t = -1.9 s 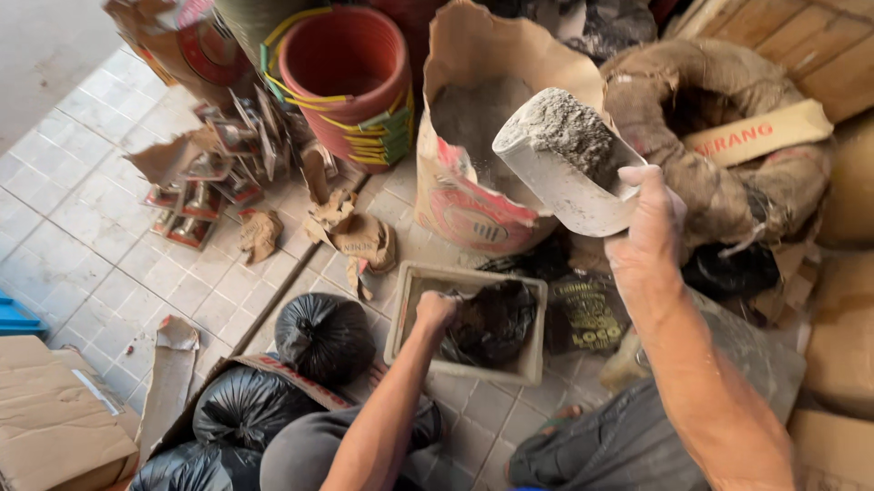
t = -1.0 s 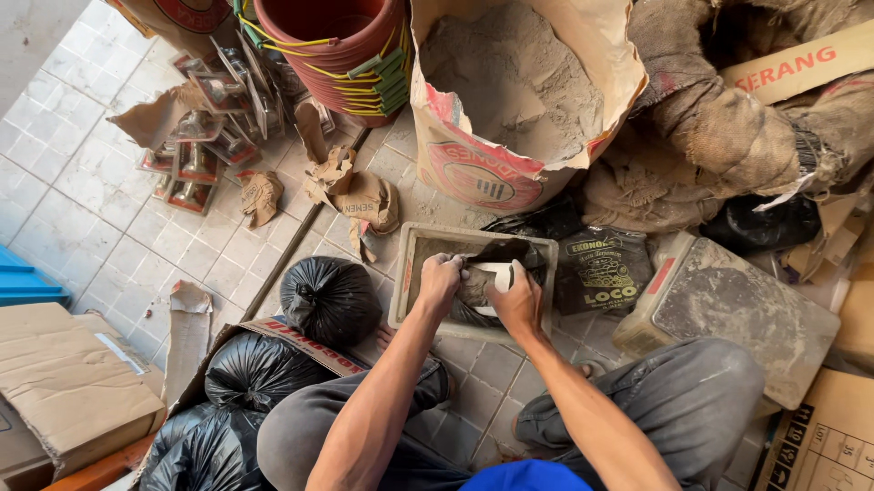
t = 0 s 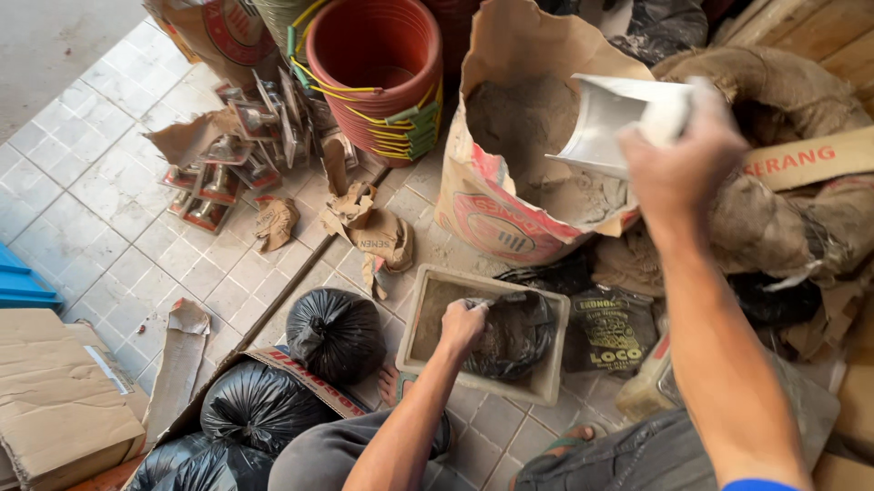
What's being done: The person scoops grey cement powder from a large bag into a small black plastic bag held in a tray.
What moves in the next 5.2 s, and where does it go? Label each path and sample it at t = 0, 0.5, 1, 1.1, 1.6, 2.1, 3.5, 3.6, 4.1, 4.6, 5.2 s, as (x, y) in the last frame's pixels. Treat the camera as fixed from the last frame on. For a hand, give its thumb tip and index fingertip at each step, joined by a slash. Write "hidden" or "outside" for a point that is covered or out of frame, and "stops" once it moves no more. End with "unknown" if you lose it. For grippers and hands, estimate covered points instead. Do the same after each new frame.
white plastic scoop: (623, 127) (537, 133) (548, 164) (549, 164) (601, 156) (584, 350) (535, 105) (521, 102) (520, 168) (607, 151) (533, 336)
left hand: (483, 307)/(488, 319) (486, 311)/(485, 321) (483, 303)/(477, 308) (481, 305)/(478, 310) (486, 310)/(480, 317) (476, 297)/(483, 320) (482, 289)/(475, 312) (483, 286)/(477, 308) (486, 291)/(482, 314) (480, 288)/(482, 313) (476, 289)/(478, 314)
right hand: (634, 125)/(666, 99) (525, 140)/(552, 121) (553, 148)/(579, 138) (561, 150)/(580, 145) (663, 163)/(667, 164) (617, 358)/(631, 348) (534, 104)/(556, 71) (510, 106)/(533, 87) (538, 161)/(545, 161) (664, 165)/(668, 162) (548, 342)/(573, 329)

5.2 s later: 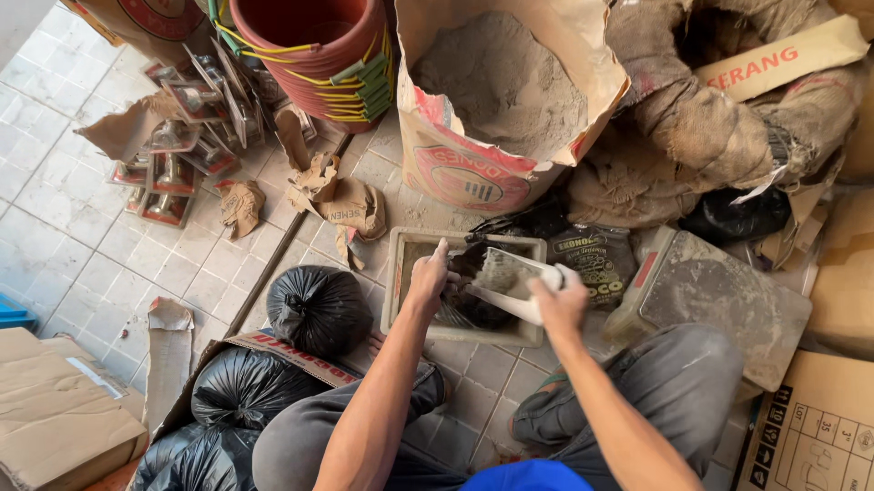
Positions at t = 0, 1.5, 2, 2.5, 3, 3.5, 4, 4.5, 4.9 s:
white plastic scoop: (511, 281) (464, 85) stops
small open black plastic bag: (478, 289) (483, 288) (487, 287) (482, 291) (483, 291) (471, 289) (467, 294) (475, 289) (517, 279)
left hand: (449, 243)/(455, 267) (446, 244)/(453, 269) (445, 246)/(451, 271) (446, 247)/(451, 273) (444, 249)/(446, 275) (431, 244)/(431, 267) (416, 260)/(406, 282) (466, 254)/(456, 276) (567, 223)/(549, 262)
right hand: (522, 284)/(547, 268) (502, 273)/(519, 267) (539, 260)/(540, 260) (520, 270)/(522, 270) (531, 304)/(533, 287) (529, 297)/(539, 291) (534, 288)/(550, 291) (528, 301)/(532, 307) (617, 286)/(615, 296)

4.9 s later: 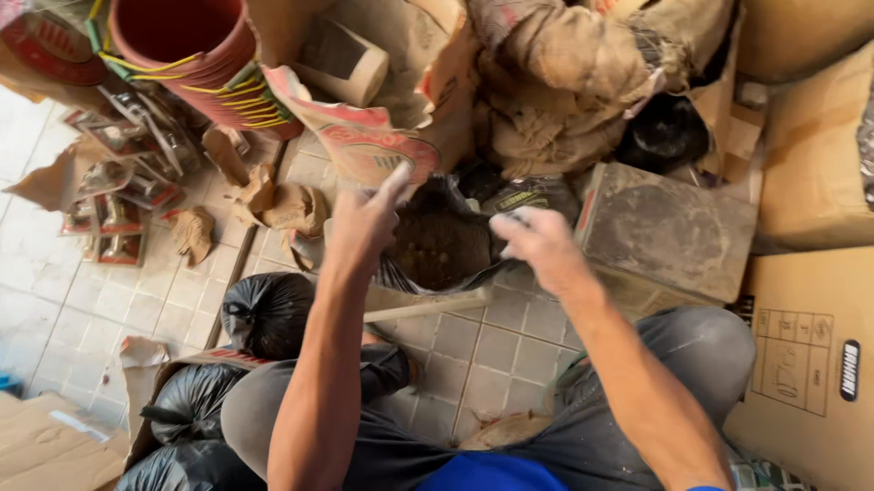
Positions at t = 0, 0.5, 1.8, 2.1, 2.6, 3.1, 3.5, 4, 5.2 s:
white plastic scoop: (340, 63) (340, 63) (340, 63) (340, 63) (340, 63) (343, 9) (367, 31) (373, 78) outside
small open black plastic bag: (437, 243) (663, 216) (706, 227) (677, 223) stops
left hand: (406, 166)/(405, 208) (663, 135)/(649, 167) (744, 187)/(706, 191) (690, 193)/(644, 192) (435, 215)/(406, 193) (367, 179)/(338, 191) (378, 178)/(345, 194) (392, 175)/(357, 189) (469, 194)/(434, 193)
right hand: (498, 222)/(502, 233) (850, 162)/(832, 188) (832, 206)/(852, 211) (854, 145)/outside (352, 47)/(364, 47) outside (383, 44)/(380, 24) (377, 75)/(398, 58) (670, 2)/(684, 12)

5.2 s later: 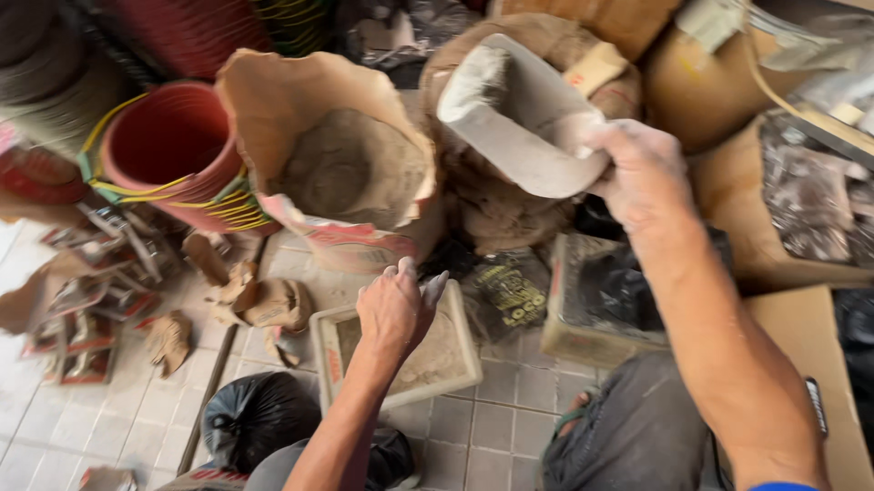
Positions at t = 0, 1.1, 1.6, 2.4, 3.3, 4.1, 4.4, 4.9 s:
white plastic scoop: (522, 117) (681, 271) (704, 265) (744, 226) (540, 228) (517, 312) (493, 320) (491, 322)
small open black plastic bag: (631, 284) (638, 296) (653, 295) (671, 289) (671, 289) (653, 285) (637, 283) (638, 277)
left hand: (444, 281)/(412, 282) (639, 237)/(640, 240) (661, 236)/(655, 241) (650, 252)/(643, 263) (521, 296)/(517, 300) (526, 334)/(529, 332) (494, 348)/(496, 351) (494, 349)/(494, 350)
right hand: (581, 127)/(593, 132) (704, 270)/(721, 266) (719, 271)/(743, 260) (789, 240)/(806, 231) (569, 231)/(588, 219) (677, 272)/(682, 267) (695, 267)/(698, 256) (701, 235)/(711, 240)

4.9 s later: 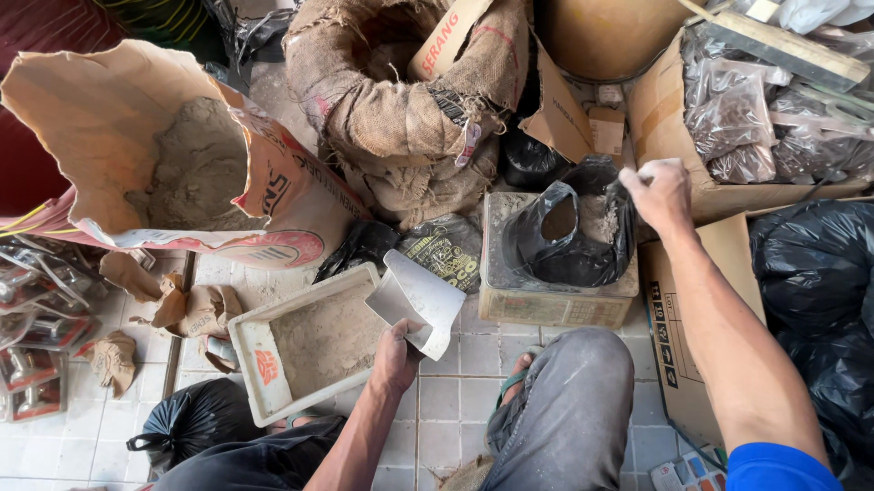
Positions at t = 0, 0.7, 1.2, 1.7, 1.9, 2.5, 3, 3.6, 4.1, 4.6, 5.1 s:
right hand: (621, 177)/(633, 181) (631, 237)/(640, 236) (613, 240)/(626, 231) (581, 223)/(575, 207) (618, 225)/(615, 213) (624, 225)/(627, 218) (637, 244)/(638, 244) (635, 245)/(634, 245) (623, 234)/(645, 235) (661, 219)/(654, 229) (636, 239)/(634, 209)

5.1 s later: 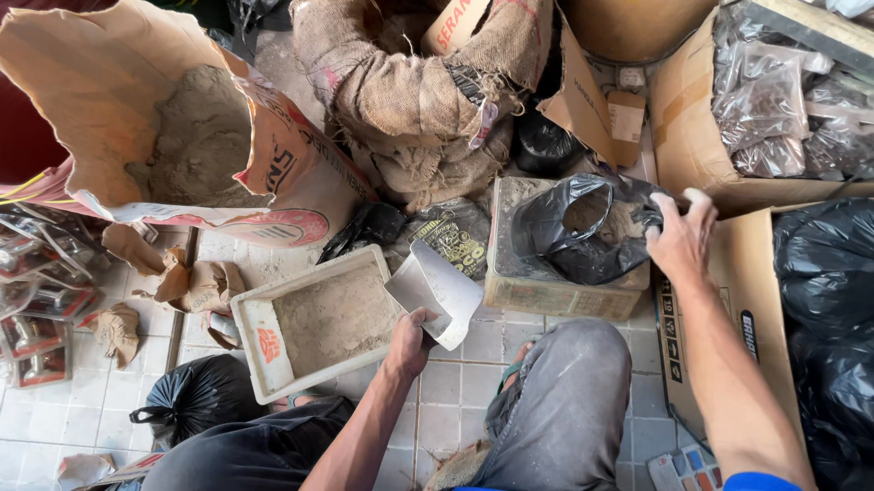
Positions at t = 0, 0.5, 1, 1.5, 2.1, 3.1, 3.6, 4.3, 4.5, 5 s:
white plastic scoop: (434, 292) (437, 292) (437, 292) (437, 290) (436, 291) (436, 290) (433, 283) (275, 258) (100, 180) (214, 92)
left hand: (434, 318)/(440, 317) (436, 318)/(437, 319) (439, 315)/(436, 309) (438, 313)/(433, 307) (438, 314)/(435, 310) (435, 317)/(436, 315) (438, 309)/(439, 308) (290, 271)/(290, 250) (140, 229)/(181, 221) (167, 220)/(180, 231)
right hand: (656, 228)/(656, 197) (659, 174)/(658, 178) (617, 236)/(644, 230) (633, 224)/(640, 224) (648, 213)/(643, 219) (678, 242)/(680, 256) (621, 232)/(614, 202) (310, 284)/(334, 248) (150, 200)/(178, 174) (209, 105)/(210, 86)

